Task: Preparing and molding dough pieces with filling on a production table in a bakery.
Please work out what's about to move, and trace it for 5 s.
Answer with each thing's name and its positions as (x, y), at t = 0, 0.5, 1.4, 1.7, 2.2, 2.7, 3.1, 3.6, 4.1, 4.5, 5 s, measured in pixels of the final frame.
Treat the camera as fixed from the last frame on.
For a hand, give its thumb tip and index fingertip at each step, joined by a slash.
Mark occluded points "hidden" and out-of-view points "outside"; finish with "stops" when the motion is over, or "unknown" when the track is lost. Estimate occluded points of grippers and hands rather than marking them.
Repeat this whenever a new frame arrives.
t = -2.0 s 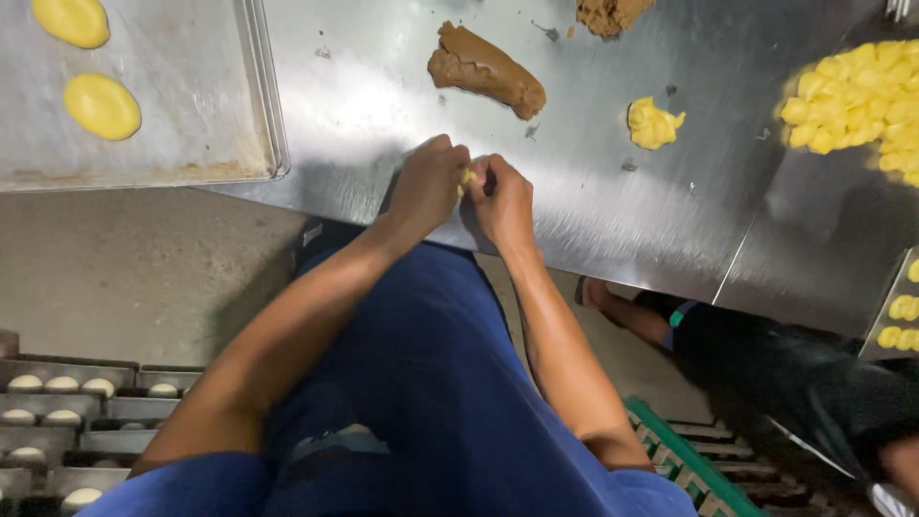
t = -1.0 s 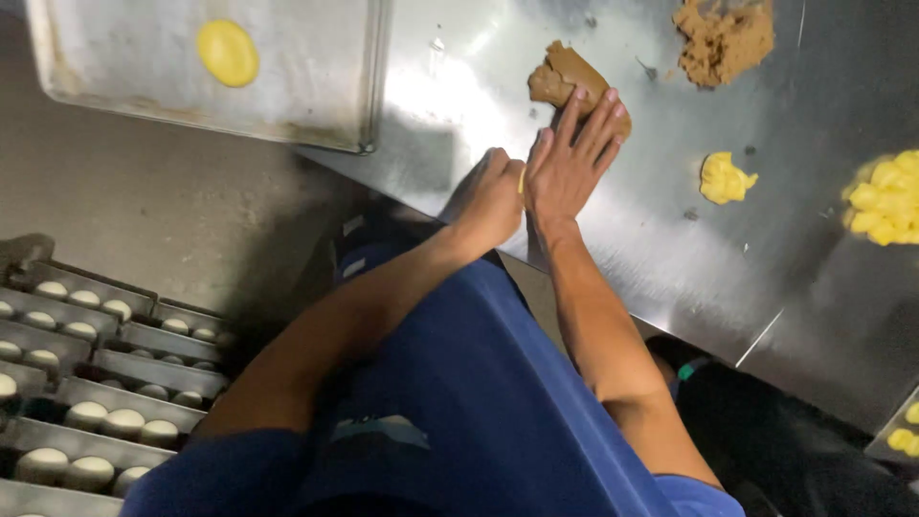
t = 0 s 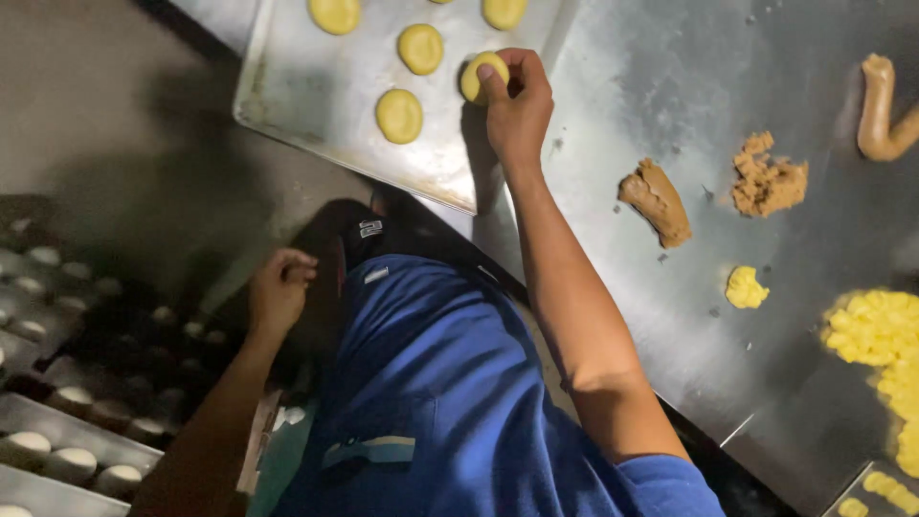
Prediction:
yellow dough lump: (745, 287) (745, 287) (745, 287) (745, 287) (747, 300) (705, 345) (697, 361) (810, 389) (703, 319) (683, 334) outside
round yellow dough piece: hidden hidden hidden hidden hidden hidden hidden (705, 340) (682, 338) (716, 341) (703, 328)
left hand: (304, 264)/(310, 263) (287, 322)/(289, 319) (285, 318)/(283, 311) (324, 260)/(326, 256) (444, 293)/(449, 290) (735, 380)/(746, 329) (719, 381)/(733, 357) (700, 351)/(712, 324) (686, 333)/(701, 332) (739, 360)/(730, 342) (708, 327)/(705, 321)
right hand: (486, 66)/(494, 64) (452, 93)/(478, 43) (601, 182)/(614, 153) (696, 333)/(707, 332) (748, 312)/(800, 301) (711, 371)/(733, 355) (716, 391)/(729, 371) (840, 414)/(862, 406) (732, 351)/(760, 337) (744, 384)/(752, 360) outside

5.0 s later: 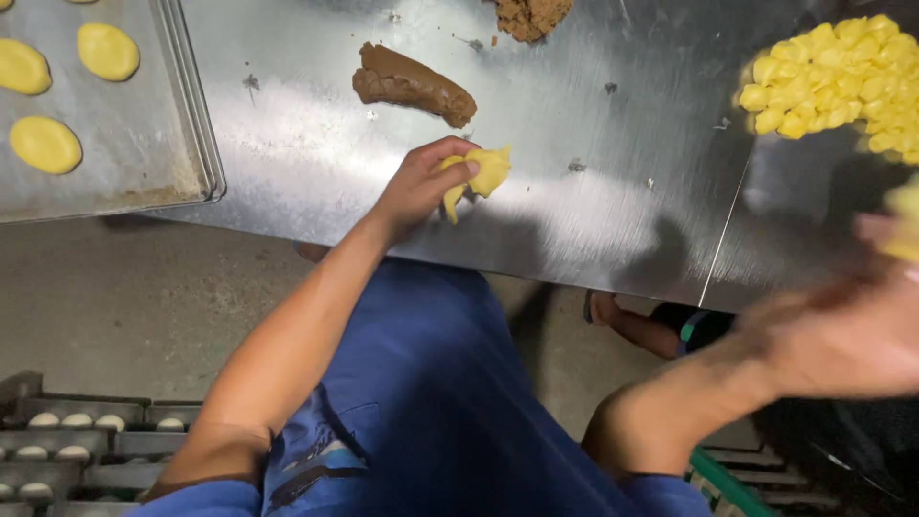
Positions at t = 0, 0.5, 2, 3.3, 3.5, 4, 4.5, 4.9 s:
yellow dough lump: (903, 218) (587, 90) stops
round yellow dough piece: (478, 172) (475, 205) (394, 195) (275, 177) (279, 162) (302, 158) (278, 173) (255, 189)
pinch of brown filling: hidden hidden hidden (466, 88) (456, 107) (383, 141) (283, 189) (253, 193)
left hand: (474, 169)/(483, 163) (469, 210)/(489, 195) (390, 190)/(383, 178) (265, 171)/(286, 154) (282, 161)/(294, 135) (295, 162)/(337, 139) (245, 181)/(291, 131) (257, 188)/(305, 144)
right hand: (910, 256)/(895, 231) (476, 208)/(485, 181) (389, 203)/(399, 186) (464, 89)/(470, 81) (457, 114)/(471, 98) (301, 179)/(299, 152) (307, 185)/(314, 152) (246, 222)/(259, 127)

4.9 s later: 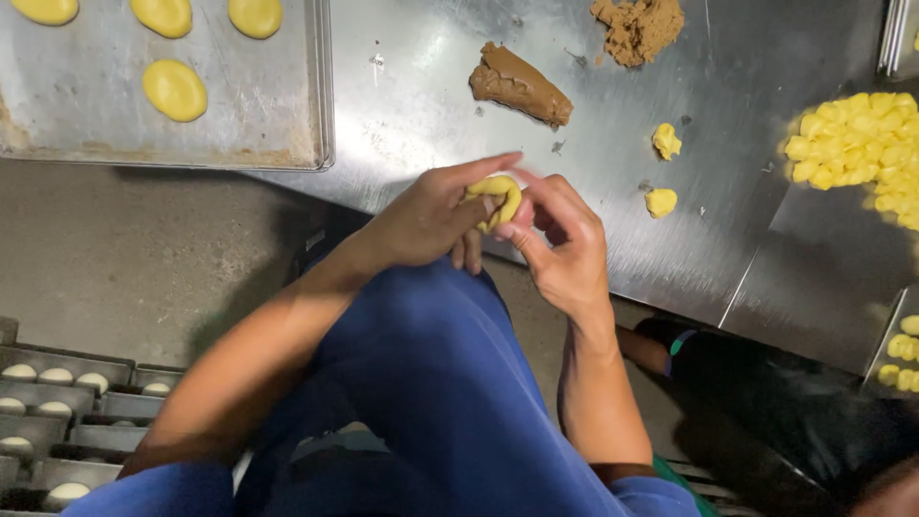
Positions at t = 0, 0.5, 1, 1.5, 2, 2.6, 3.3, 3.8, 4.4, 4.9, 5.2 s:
round yellow dough piece: (494, 200) (522, 196) (510, 207) (490, 191) (480, 190) (459, 193) (458, 189) (119, 99) (16, 64) (40, 67) (37, 69)
left hand: (495, 199)/(524, 163) (509, 214)/(509, 183) (504, 201)/(496, 195) (480, 195)/(491, 182) (479, 190)/(472, 193) (452, 201)/(458, 178) (433, 202)/(437, 186) (86, 98)/(62, 82) (71, 114)/outside (88, 106)/(5, 41) (252, 174)/(233, 138)
right hand: (497, 231)/(534, 152) (535, 196)/(547, 188) (500, 199)/(504, 189) (493, 189)/(497, 180) (484, 198)/(481, 181) (466, 123)/(481, 78) (462, 188)/(457, 171) (341, 169)/(345, 152) (453, 227)/(449, 216) (614, 249)/(618, 244) (690, 203)/(692, 177)

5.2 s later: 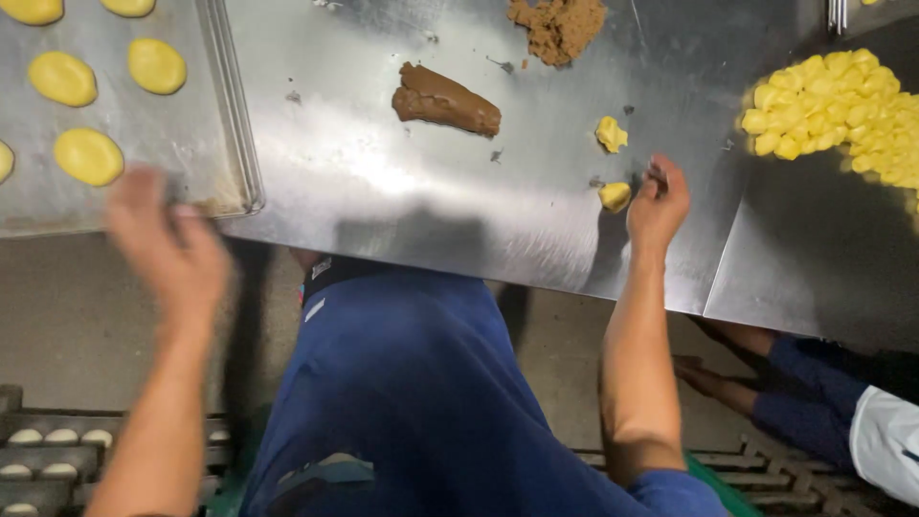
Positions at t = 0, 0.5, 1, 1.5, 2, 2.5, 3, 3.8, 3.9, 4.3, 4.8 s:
yellow dough lump: (610, 135) (597, 154) (561, 248) (501, 239) (416, 212) (339, 190) (295, 199) (365, 155) (403, 151) (457, 163) (458, 201)
pinch of brown filling: hidden hidden hidden hidden hidden hidden (504, 121) (525, 131) (511, 135) (466, 173) (461, 202)
left hand: (185, 209)/(160, 178) (486, 269)/(493, 225) (560, 246)/(560, 233) (497, 242)/(492, 225) (413, 220)/(428, 191) (329, 176)/(337, 164) (277, 189)/(307, 179) (369, 153)/(380, 133) (406, 151)/(419, 132) (447, 157)/(467, 140) (463, 205)/(484, 166)
right hand: (658, 186)/(655, 159) (599, 167)/(616, 146) (566, 269)/(570, 228) (498, 256)/(507, 236) (431, 223)/(422, 216) (507, 123)/(522, 95) (500, 124)/(505, 113) (524, 132)/(534, 124) (521, 139)/(523, 128) (460, 179)/(476, 156) (476, 212)/(498, 172)

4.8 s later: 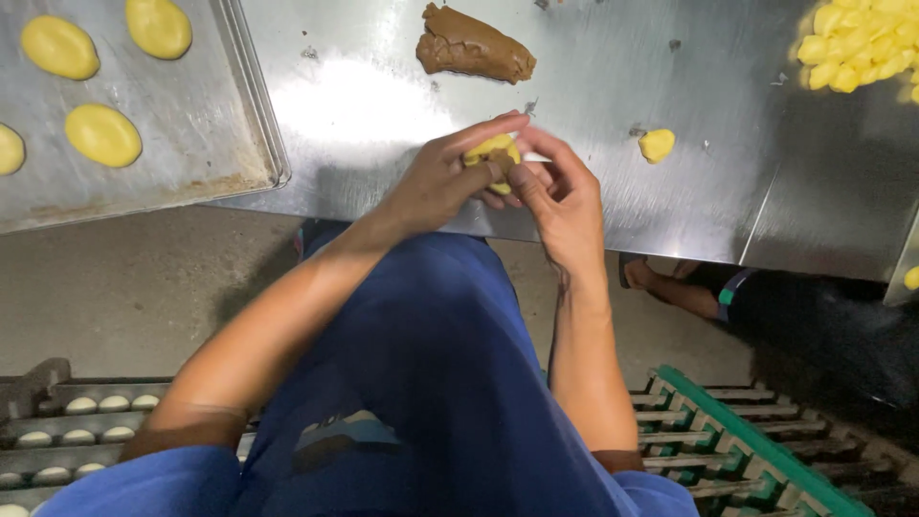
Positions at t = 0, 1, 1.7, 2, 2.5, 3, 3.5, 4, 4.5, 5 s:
yellow dough lump: (494, 161) (523, 181) (485, 174) (478, 174) (467, 174) (465, 171) (454, 167) (450, 181) (351, 169) (237, 155)
left hand: (503, 165)/(521, 118) (508, 203)/(513, 167) (471, 172)/(470, 171) (466, 174)/(468, 166) (472, 164)/(460, 166) (451, 177)/(458, 169) (419, 170)/(424, 165) (428, 180)/(425, 160) (475, 215)/(471, 200) (248, 310)/(250, 305)
right hand: (515, 172)/(537, 123) (536, 189)/(548, 182) (484, 165)/(485, 154) (476, 175)/(471, 153) (469, 174)/(471, 160) (476, 182)/(475, 164) (480, 120)/(493, 75) (458, 91)/(480, 40) (504, 159)/(476, 166) (219, 151)/(224, 133)

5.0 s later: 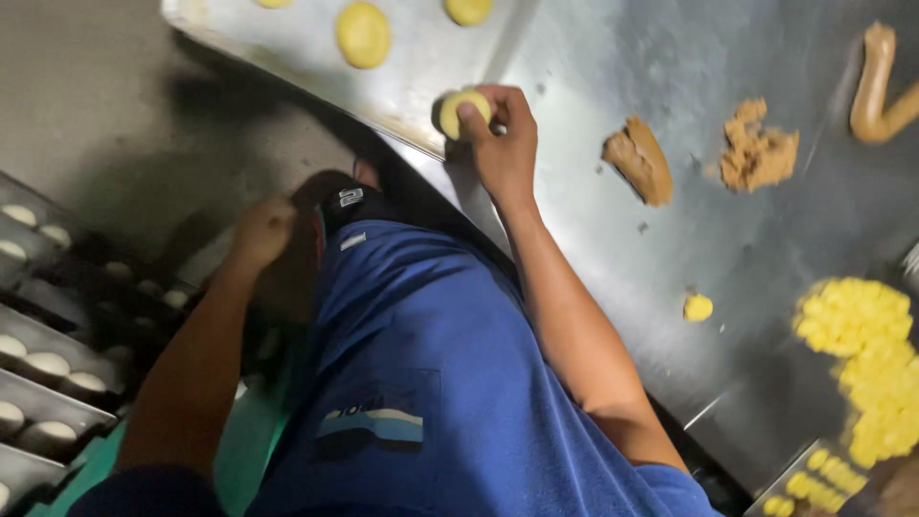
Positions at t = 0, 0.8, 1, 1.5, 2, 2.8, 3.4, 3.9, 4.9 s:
yellow dough lump: (464, 115) (435, 54) stops
left hand: (283, 216)/(287, 212) (266, 156)/(270, 154) (276, 213)/(273, 214) (250, 223)/(248, 223) (167, 162)/(171, 151) outside outside outside outside
right hand: (465, 106)/(477, 96) (548, 153)/(552, 143) (557, 168)/(553, 158) (565, 164)/(562, 158) (547, 150)/(551, 142) (507, 94)/(539, 82) outside outside outside

